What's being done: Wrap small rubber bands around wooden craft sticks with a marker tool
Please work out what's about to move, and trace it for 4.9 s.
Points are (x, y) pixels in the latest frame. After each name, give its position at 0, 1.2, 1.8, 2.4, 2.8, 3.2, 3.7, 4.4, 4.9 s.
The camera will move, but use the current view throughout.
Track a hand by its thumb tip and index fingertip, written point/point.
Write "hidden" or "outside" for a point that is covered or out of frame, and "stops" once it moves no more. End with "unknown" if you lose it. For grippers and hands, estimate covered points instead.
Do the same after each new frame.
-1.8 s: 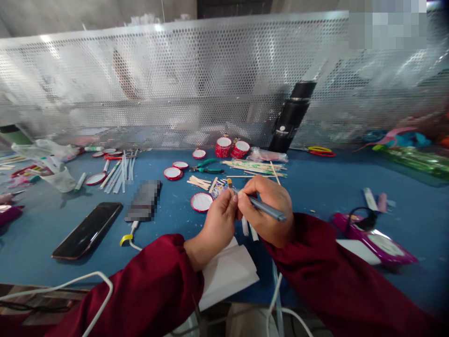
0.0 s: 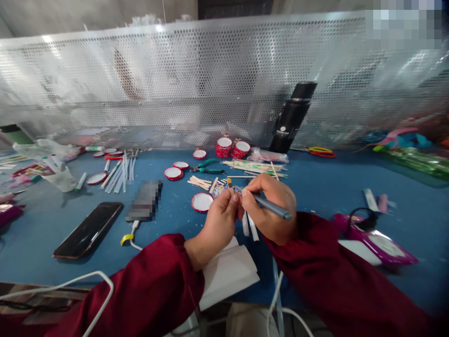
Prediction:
gray pen-like marker tool: (267, 204) (263, 205) (266, 192) (257, 190) (261, 190) (261, 186) (270, 190) (257, 187) (266, 183)
left hand: (241, 191)/(239, 210) (243, 191)/(239, 210) (243, 188)/(243, 199) (250, 191)/(244, 206) (246, 192)/(236, 209) (245, 191)/(239, 206) (241, 188)/(237, 202) (238, 188)/(234, 203) (243, 190)/(241, 201)
right hand: (245, 190)/(250, 197) (242, 191)/(247, 199) (247, 176)/(243, 173) (236, 187)/(242, 176) (237, 186)/(245, 175) (234, 185)/(243, 173) (257, 174)/(242, 174) (241, 182)/(241, 181) (249, 176)/(247, 175)

